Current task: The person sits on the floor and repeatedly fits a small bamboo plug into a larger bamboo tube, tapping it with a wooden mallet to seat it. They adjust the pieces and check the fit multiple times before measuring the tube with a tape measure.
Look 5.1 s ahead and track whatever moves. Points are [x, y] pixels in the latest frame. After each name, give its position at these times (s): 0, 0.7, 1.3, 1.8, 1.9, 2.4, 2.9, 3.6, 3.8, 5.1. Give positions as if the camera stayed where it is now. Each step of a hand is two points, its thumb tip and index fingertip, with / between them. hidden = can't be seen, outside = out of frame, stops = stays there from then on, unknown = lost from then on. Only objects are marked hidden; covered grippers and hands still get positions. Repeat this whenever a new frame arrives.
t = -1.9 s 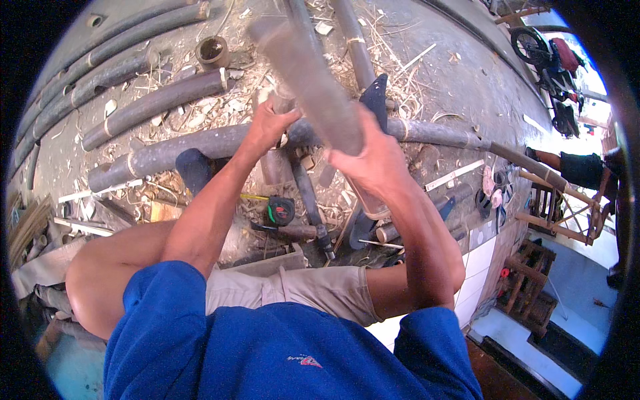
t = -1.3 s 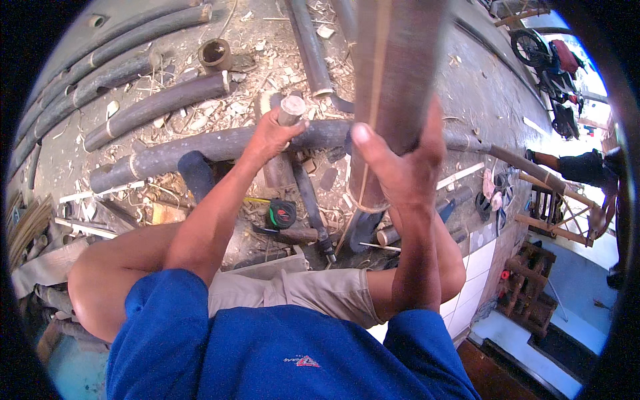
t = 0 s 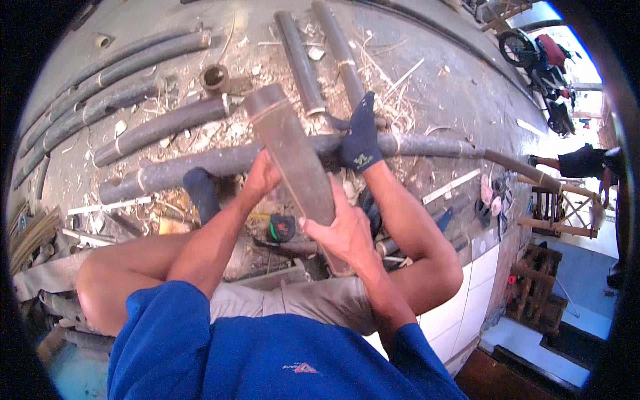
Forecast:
thick brown bamboo mallet: [298, 170] [342, 188] [318, 159] [313, 139] [315, 129] [282, 73] [263, 141] [270, 183] [319, 166] [404, 125]
wooden-handled chisel: [274, 137] [269, 107] [257, 126] [257, 125] [258, 122] [251, 126] [255, 127] [259, 128] [261, 128] [313, 137]
left hand: [291, 157]/[290, 139] [285, 110]/[269, 106] [275, 123]/[272, 125] [275, 122]/[270, 120] [275, 123]/[270, 120] [269, 126]/[266, 124] [273, 138]/[266, 125] [287, 168]/[285, 150] [280, 138]/[276, 129] [320, 146]/[308, 135]
right hand: [305, 221]/[333, 176] [333, 243]/[362, 204] [311, 220]/[348, 171] [309, 207]/[347, 147] [311, 196]/[350, 133] [274, 116]/[307, 47] [283, 177]/[287, 117] [291, 235]/[307, 182] [315, 228]/[347, 178] [363, 181]/[386, 151]

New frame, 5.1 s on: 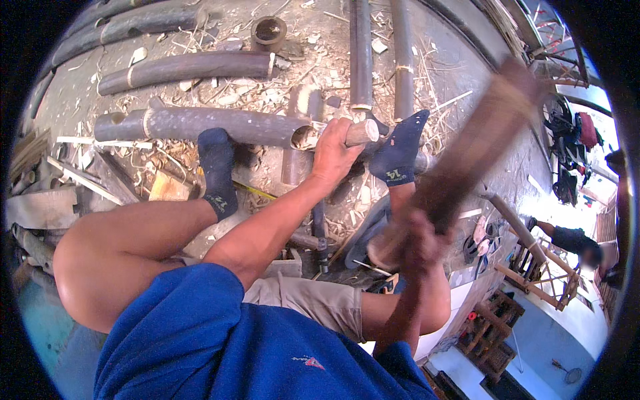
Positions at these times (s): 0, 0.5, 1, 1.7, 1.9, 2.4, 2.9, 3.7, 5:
thick brown bamboo mallet: [458, 170] [389, 180] [394, 200] [392, 188] [365, 197] [377, 196] [407, 165] [417, 221] [418, 222]
wooden-handled chisel: [355, 135] [349, 160] [361, 165] [349, 163] [337, 166] [303, 103] [313, 121] [353, 166] [342, 173]
left hand: [359, 147]/[351, 131] [350, 167]/[351, 152] [358, 168]/[359, 150] [349, 171]/[348, 159] [344, 173]/[348, 163] [324, 115]/[315, 113] [332, 138]/[329, 124] [355, 175]/[354, 155] [340, 180]/[343, 160]
right hand: [402, 210]/[427, 183] [369, 210]/[408, 185] [365, 239]/[400, 211] [363, 219]/[400, 193] [346, 228]/[385, 198] [349, 243]/[389, 209] [350, 235]/[408, 192] [377, 265]/[395, 237] [358, 266]/[384, 238]

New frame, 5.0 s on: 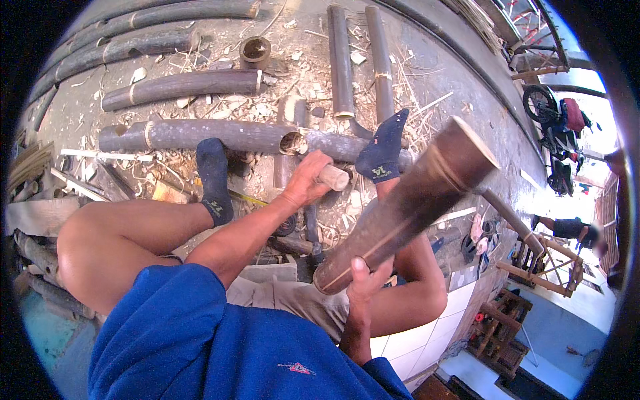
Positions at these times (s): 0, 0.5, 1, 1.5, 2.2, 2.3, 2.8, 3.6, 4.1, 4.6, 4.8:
thick brown bamboo mallet: [405, 212] [390, 216] [340, 220] [337, 218] [342, 212] [344, 213] [374, 206] [346, 182] [366, 200] [366, 184] [365, 185]
wooden-handled chisel: [330, 176] [318, 179] [303, 111] [264, 138] [266, 126] [266, 127] [310, 120] [325, 159] [318, 121] [331, 163] [326, 162]
left hand: [329, 183]/[329, 164] [316, 188]/[322, 165] [296, 121]/[301, 106] [250, 144]/[275, 120] [254, 146]/[268, 128] [254, 146]/[265, 129] [332, 133]/[325, 119] [338, 166]/[330, 156] [328, 129]/[319, 116] [334, 169]/[329, 152] [331, 164]/[326, 145]
right hand: [350, 259]/[375, 233] [322, 245]/[338, 222] [339, 240]/[325, 235] [331, 237]/[319, 231] [334, 240]/[326, 225] [333, 240]/[330, 224] [337, 252]/[357, 222] [324, 214]/[349, 197] [340, 232]/[360, 212] [336, 213]/[347, 193] [341, 221]/[361, 201]

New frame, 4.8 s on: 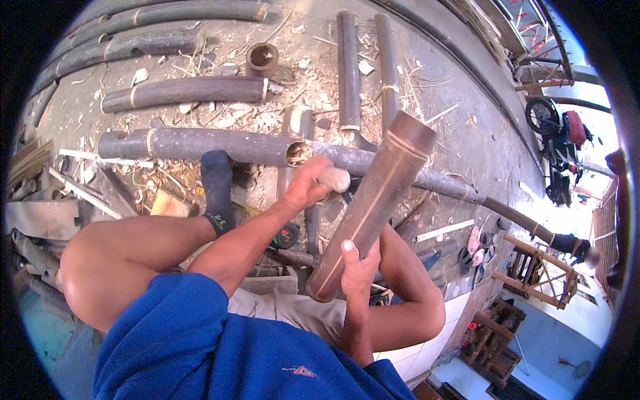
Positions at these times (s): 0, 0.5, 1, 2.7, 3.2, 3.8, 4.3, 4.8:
thick brown bamboo mallet: [370, 205] [440, 212] [426, 199] [336, 220] [364, 203] [394, 134] [335, 120] [400, 203]
wooden-handled chisel: [331, 177] [335, 163] [336, 168] [316, 186] [300, 107] [301, 112] [298, 121] [345, 189]
left hand: [336, 180]/[331, 160] [347, 169]/[340, 159] [344, 176]/[340, 164] [327, 192]/[331, 176] [322, 119]/[311, 106] [319, 123]/[312, 111] [320, 129]/[315, 117] [337, 196]/[345, 174]
right hand: [344, 241]/[364, 220] [377, 270]/[390, 225] [343, 238]/[358, 207] [320, 246]/[334, 230] [340, 241]/[362, 217] [367, 175]/[423, 131] [342, 152]/[369, 99] [370, 239]/[406, 210]

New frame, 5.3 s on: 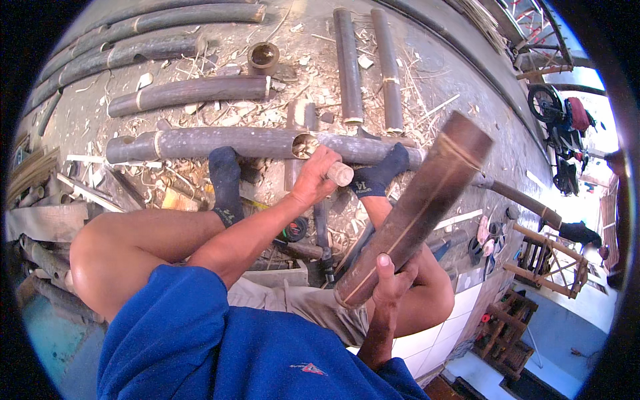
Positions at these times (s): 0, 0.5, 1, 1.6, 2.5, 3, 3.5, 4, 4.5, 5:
thick brown bamboo mallet: [416, 210] [359, 195] [402, 207] [398, 225] [519, 297] [543, 257] [539, 250] [487, 276] [511, 297] [521, 293]
wooden-handled chisel: [337, 173] [334, 176] [337, 175] [277, 67] [270, 113] stops
short dark bamboo tube: [189, 91] [189, 91] [189, 91] [189, 91] [189, 91] [187, 93] [181, 108] [178, 59] [269, 35] [354, 59]
left hand: [336, 180]/[340, 161] [333, 180]/[339, 162] [331, 182]/[336, 161] [294, 77]/[280, 69] [268, 165]/[282, 129] [229, 82]/[195, 96] [192, 94]/[189, 115] [195, 70]/[196, 63] [273, 16]/outside [373, 63]/[345, 30]
right hand: [382, 255]/[405, 231] [333, 232]/[357, 212] [343, 239]/[361, 217] [380, 252]/[381, 232] [519, 285]/[505, 279] [506, 261]/[479, 247] [510, 257]/[483, 222] [506, 272]/[489, 233] [509, 303]/[483, 254] [500, 305]/[470, 252]

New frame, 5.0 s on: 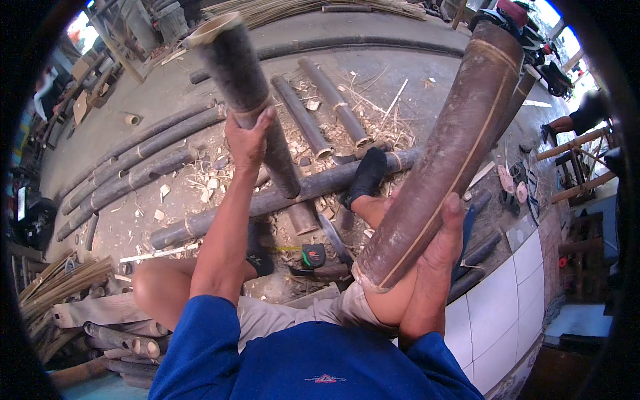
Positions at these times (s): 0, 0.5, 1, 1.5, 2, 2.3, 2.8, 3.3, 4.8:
thick brown bamboo mallet: [450, 160] [456, 29] outside [401, 13] [354, 46] [424, 181] [434, 195] stops
short dark bamboo tube: [255, 115] [263, 110] [264, 114] [264, 114] [265, 115] [299, 194] [288, 192] [266, 121] [249, 131]
left hand: [271, 108]/[251, 100] [288, 98]/[266, 89] [292, 105]/[266, 95] [290, 108]/[267, 96] [286, 117]/[265, 103] [307, 202]/[284, 177] [310, 202]/[288, 171] [273, 136]/[243, 115] [223, 96]/[206, 92]
right hand: [456, 193]/[417, 178] outside unknown

